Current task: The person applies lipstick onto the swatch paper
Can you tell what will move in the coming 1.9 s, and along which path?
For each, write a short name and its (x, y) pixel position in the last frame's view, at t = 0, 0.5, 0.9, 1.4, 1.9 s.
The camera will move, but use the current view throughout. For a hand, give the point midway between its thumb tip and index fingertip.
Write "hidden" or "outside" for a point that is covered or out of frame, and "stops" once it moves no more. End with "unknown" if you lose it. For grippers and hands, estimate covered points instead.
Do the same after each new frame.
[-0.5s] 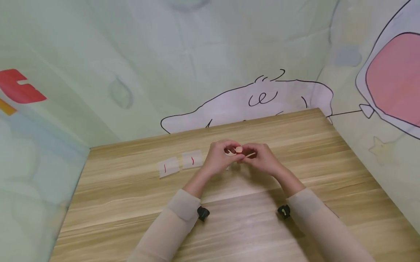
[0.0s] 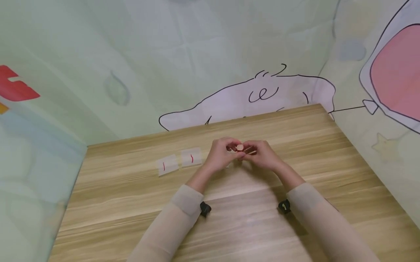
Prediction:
left hand: (236, 149) (237, 150) (236, 151) (228, 151) (209, 152)

